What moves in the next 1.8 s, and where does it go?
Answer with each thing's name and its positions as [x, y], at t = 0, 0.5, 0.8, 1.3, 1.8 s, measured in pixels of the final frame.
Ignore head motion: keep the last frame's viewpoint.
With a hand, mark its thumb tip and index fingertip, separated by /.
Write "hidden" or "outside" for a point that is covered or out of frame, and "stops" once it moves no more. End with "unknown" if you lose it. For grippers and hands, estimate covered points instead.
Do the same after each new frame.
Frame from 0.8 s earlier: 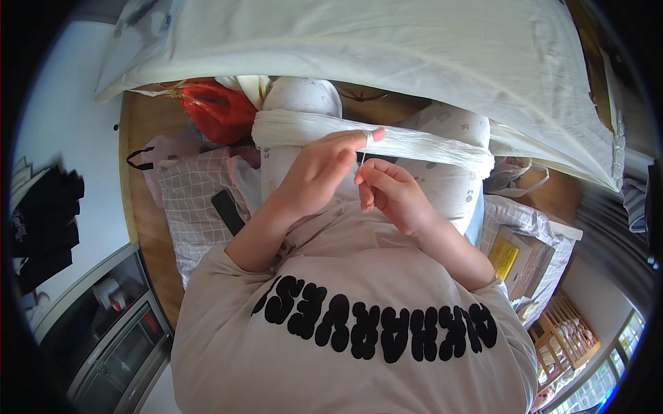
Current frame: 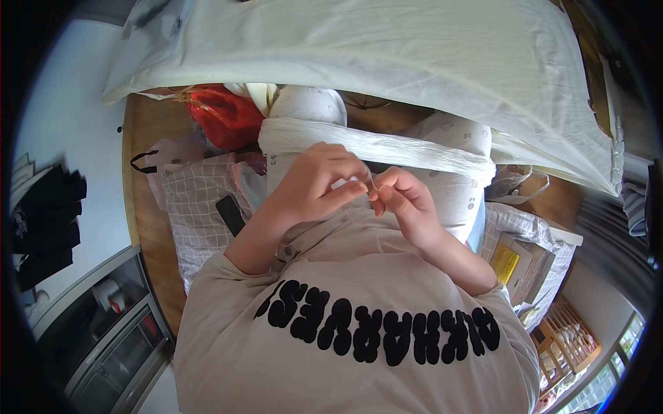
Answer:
white yarn strand: [371, 180] [342, 196] [370, 162] [384, 189] [385, 209]
left hand: [358, 183]/[361, 185] [264, 150]/[296, 212] [360, 180]/[355, 134] [369, 225]/[361, 183] [381, 228]/[368, 198]
right hand: [382, 190]/[376, 199] [399, 181]/[398, 191] [407, 211]/[404, 214] [396, 234]/[405, 234] [392, 227]/[404, 227]

